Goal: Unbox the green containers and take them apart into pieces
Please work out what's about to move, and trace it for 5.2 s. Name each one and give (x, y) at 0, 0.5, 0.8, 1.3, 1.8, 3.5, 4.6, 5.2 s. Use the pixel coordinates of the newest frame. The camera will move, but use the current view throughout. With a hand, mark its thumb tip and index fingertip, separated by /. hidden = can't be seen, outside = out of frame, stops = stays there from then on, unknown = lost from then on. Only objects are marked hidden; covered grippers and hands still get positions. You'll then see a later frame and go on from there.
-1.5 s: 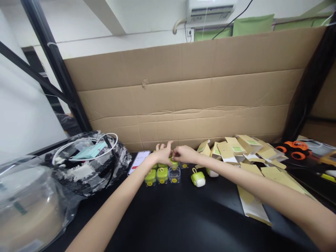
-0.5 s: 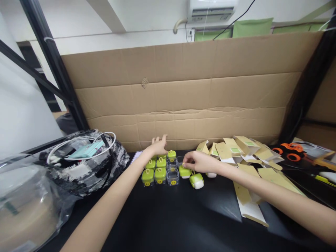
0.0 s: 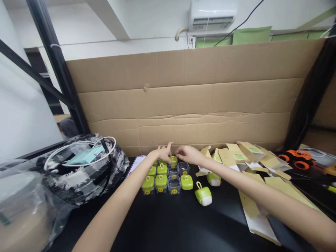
green container lid: (173, 160) (183, 153) (194, 165) stops
green container lid: hidden hidden (163, 161) (163, 161) (176, 158) (201, 187) stops
left hand: (174, 159)/(175, 154) (173, 163)/(175, 149) (164, 159)/(166, 154) (164, 160)/(165, 155) (164, 160)/(166, 156) (154, 163)/(156, 161) (150, 171)/(152, 166) (151, 174)/(156, 162)
right hand: (175, 159)/(176, 157) (183, 150)/(183, 148) (191, 160)/(191, 158) (168, 157)/(168, 154) (176, 153)/(176, 153) (182, 167)/(184, 166) (150, 169)/(150, 164) (149, 169)/(149, 164)

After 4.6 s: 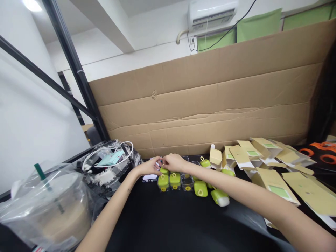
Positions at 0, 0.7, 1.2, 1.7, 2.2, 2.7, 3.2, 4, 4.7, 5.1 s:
green container lid: (163, 181) (163, 181) (163, 181) (163, 181) (163, 181) (163, 181) (165, 181) (179, 201) (183, 208) (183, 208)
green container lid: (175, 168) (175, 168) (175, 168) (175, 168) (179, 167) (183, 165) (214, 218) stops
green container lid: (164, 170) (164, 171) (168, 160) (189, 194) stops
green container lid: (175, 179) (175, 179) (175, 179) (175, 179) (175, 179) (175, 179) (175, 179) (175, 179) (174, 178) (174, 170)
right hand: (164, 168)/(163, 163) (163, 167)/(163, 163) (169, 156)/(170, 156) (177, 169)/(178, 167) unknown

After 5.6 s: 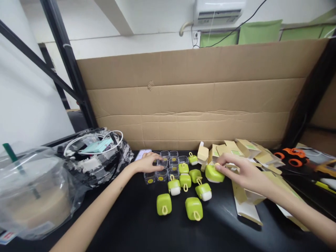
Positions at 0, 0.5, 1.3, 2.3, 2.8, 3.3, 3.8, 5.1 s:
green container lid: (164, 204) (164, 204) (198, 183) (199, 203) (201, 206) (210, 190) (203, 179) (205, 196)
green container lid: (214, 174) (222, 181) (222, 177) stops
small white roll: hidden hidden hidden hidden (192, 211) (160, 185) (166, 181) (166, 181)
yellow loop strap: (164, 209) (164, 209) hidden hidden hidden (221, 195) (210, 188) hidden
left hand: (164, 169)/(164, 162) (168, 168)/(168, 164) (204, 180)/(203, 187) (206, 218)/(207, 201) (204, 225)/(203, 190) (157, 189)/(165, 182) (207, 194)/(201, 184) (199, 202)/(200, 200)
right hand: (218, 166)/(221, 171) (222, 174)/(225, 178) (202, 200)/(193, 176) unknown

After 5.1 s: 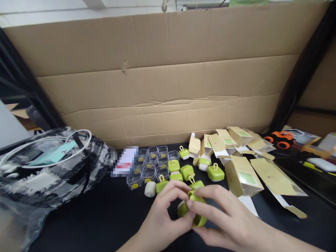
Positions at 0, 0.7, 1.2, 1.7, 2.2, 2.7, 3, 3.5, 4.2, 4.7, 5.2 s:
green container lid: (198, 209) (223, 197) stops
green container lid: (183, 209) (187, 215) (189, 220) (201, 224) (199, 220) (198, 225) (212, 199) (210, 220) (196, 199) (195, 212) (205, 225)
small pale pink roll: hidden hidden hidden hidden (191, 223) (190, 226) (167, 218) (139, 191) stops
yellow loop strap: hidden hidden (191, 227) (212, 220) (211, 219) (211, 219) (211, 218) (218, 211) (207, 198) (203, 208) (203, 212)
left hand: (191, 211)/(192, 210) (217, 213)/(215, 210) (191, 244)/(191, 207) (197, 216)/(192, 212) (209, 241)/(206, 199) (210, 250)/(209, 196) (169, 247)/(170, 210) (135, 195)/(137, 193) (202, 197)/(205, 199) (204, 220)/(199, 212) (206, 222)/(201, 216)
right hand: (200, 219)/(188, 206) (236, 203)/(226, 200) (214, 205)/(199, 195) (205, 235)/(189, 211) (204, 241)/(193, 214) (208, 247)/(190, 225) (216, 221)/(215, 189) (214, 241)/(206, 201) (204, 216)/(200, 187) (200, 221)/(207, 215) (208, 237)/(183, 206)

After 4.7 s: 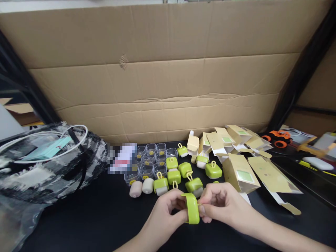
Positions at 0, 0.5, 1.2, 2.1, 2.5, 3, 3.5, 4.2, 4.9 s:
green container lid: (192, 209) (201, 222) (219, 187) stops
green container lid: (194, 186) (194, 186) (194, 186) (195, 199) (198, 221) (197, 229) (195, 225) (208, 195) (200, 220)
small white roll: hidden hidden hidden hidden (190, 229) (186, 229) (187, 232) (155, 211) (119, 191)
yellow loop strap: (200, 205) (200, 208) (200, 212) hidden hidden hidden hidden (202, 214) (202, 214)
left hand: (201, 217)/(196, 208) (203, 218)/(198, 212) (201, 224)/(204, 209) (181, 187)/(200, 214) (193, 211)/(191, 207) (209, 246)/(200, 199) (203, 251)/(198, 191) (160, 226)/(159, 203) (121, 192)/(117, 186)
right hand: (197, 217)/(204, 211) (204, 233)/(180, 203) (221, 194)/(224, 191) (204, 206)/(188, 184) (199, 239)/(181, 212) (198, 239)/(171, 214) (200, 242)/(174, 211) (207, 214)/(204, 168) (204, 251)/(194, 191)

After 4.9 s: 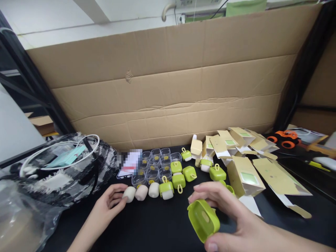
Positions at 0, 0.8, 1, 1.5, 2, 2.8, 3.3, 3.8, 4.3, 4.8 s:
green container lid: (203, 220) (201, 210) (184, 196) (188, 206) (200, 208) (206, 187) stops
green container lid: (186, 155) (186, 155) (186, 155) (186, 155) (186, 155) (186, 155) (186, 155) (186, 156) (186, 146) (201, 218)
yellow loop strap: hidden (213, 212) (194, 196) (195, 201) (212, 214) (201, 218) (201, 220) (201, 220) (201, 220) hidden
left hand: (130, 196)/(126, 190) (199, 203)/(197, 202) (192, 195)/(190, 192) (195, 207)/(191, 200) (195, 209)/(194, 212) (197, 213)/(200, 202) (141, 177)/(142, 178) (136, 178)/(141, 182) (156, 170)/(158, 162) (196, 224)/(198, 199)
right hand: (208, 249)/(196, 192) (200, 235)/(192, 188) (199, 208)/(194, 195) (196, 212)/(194, 203) (206, 218)/(205, 214) (213, 190)/(206, 188) (197, 180)/(195, 184) (181, 150)/(181, 146) (190, 138)/(190, 140) (201, 242)/(186, 213)

